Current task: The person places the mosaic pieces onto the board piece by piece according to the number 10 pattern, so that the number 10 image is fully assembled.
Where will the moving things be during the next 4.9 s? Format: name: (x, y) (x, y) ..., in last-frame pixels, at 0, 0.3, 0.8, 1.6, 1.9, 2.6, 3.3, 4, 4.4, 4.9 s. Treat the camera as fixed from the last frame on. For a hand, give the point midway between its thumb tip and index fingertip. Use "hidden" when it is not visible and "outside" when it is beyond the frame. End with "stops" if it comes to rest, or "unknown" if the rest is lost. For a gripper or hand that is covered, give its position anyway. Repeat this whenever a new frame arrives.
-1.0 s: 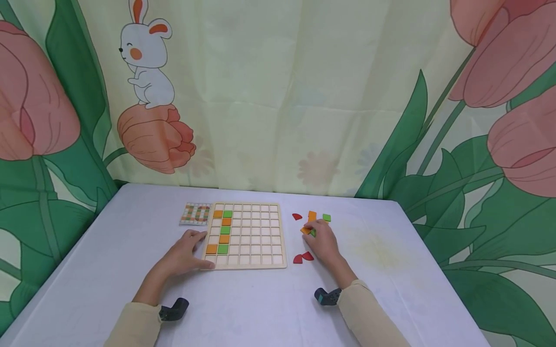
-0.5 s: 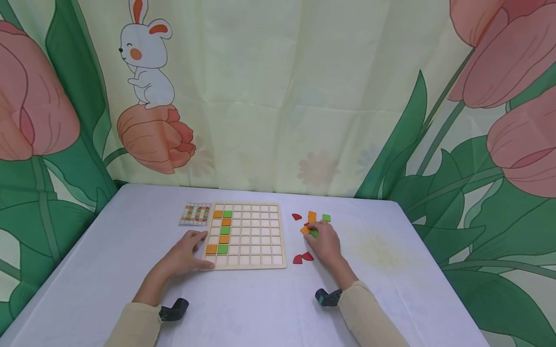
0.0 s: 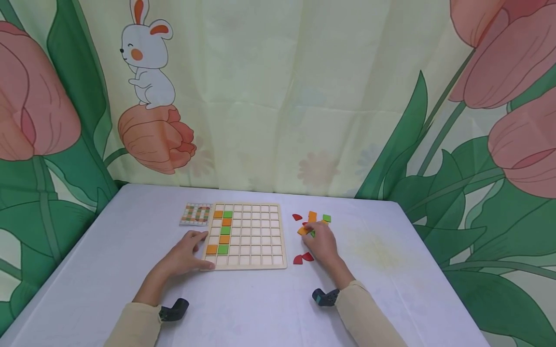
orange square tile: (302, 231) (295, 233) (276, 237) (246, 247) (238, 249) stops
right hand: (306, 232) (298, 234) (279, 240) (248, 249) (241, 251) (237, 251) (270, 248) (297, 258) stops

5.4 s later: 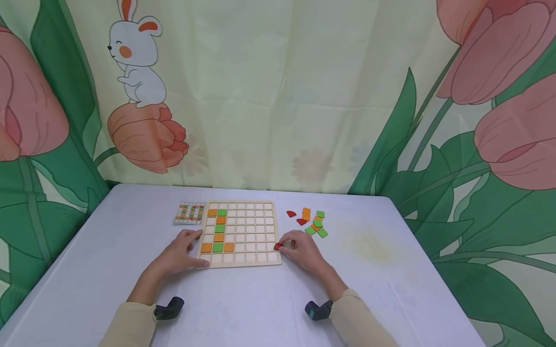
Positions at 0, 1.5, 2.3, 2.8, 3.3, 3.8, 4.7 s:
red quarter-circle tile: (278, 247) (255, 232) (248, 225) (243, 220) (240, 216) stops
right hand: (280, 247) (258, 234) (251, 226) (246, 221) (243, 217) (243, 214) (247, 215)

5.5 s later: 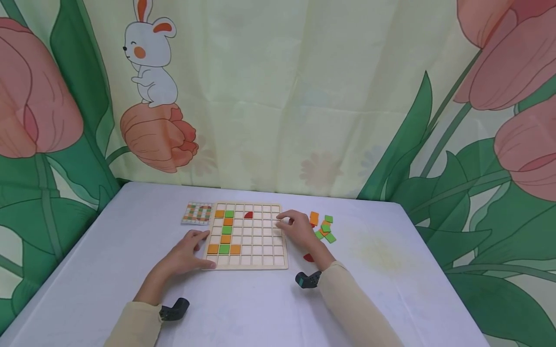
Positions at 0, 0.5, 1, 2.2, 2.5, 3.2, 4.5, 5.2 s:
orange square tile: (314, 221) (314, 221) (314, 221) (313, 221) (311, 220) (292, 220) (263, 219) (258, 216)
right hand: (279, 222) (296, 225) (313, 228) (317, 224) (314, 223) (296, 221) (266, 221) (262, 218)

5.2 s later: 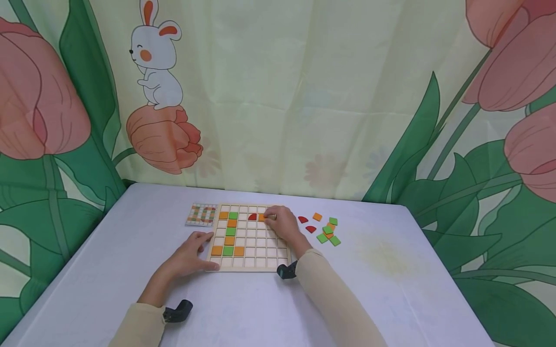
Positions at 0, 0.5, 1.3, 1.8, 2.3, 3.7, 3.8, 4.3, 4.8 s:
red quarter-circle tile: (302, 220) (302, 220) (302, 220) (302, 220) (303, 219) (288, 220) (286, 221) (278, 220) (272, 219)
right hand: (266, 219) (265, 219) (291, 222) (308, 225) (306, 222) (289, 222) (287, 222) (280, 221) (276, 220)

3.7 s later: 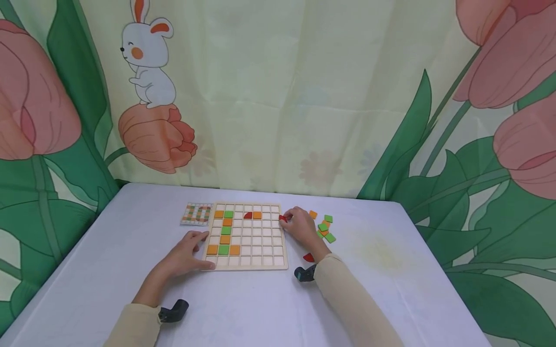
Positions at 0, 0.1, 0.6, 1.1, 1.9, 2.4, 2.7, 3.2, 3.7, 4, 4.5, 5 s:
red quarter-circle tile: (283, 218) (281, 219) (273, 218) (267, 217) stops
right hand: (284, 220) (282, 221) (275, 220) (271, 218) (270, 217) (276, 218) (283, 220) (301, 223) (320, 225) (326, 228) (323, 230) (319, 231)

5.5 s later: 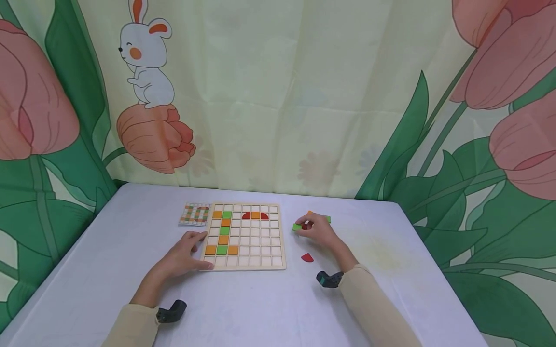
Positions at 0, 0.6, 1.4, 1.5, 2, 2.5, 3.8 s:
green square tile: (297, 227) (278, 227) (267, 226) stops
right hand: (298, 229) (279, 228) (268, 226) (268, 226) (266, 225) (269, 224) (321, 236)

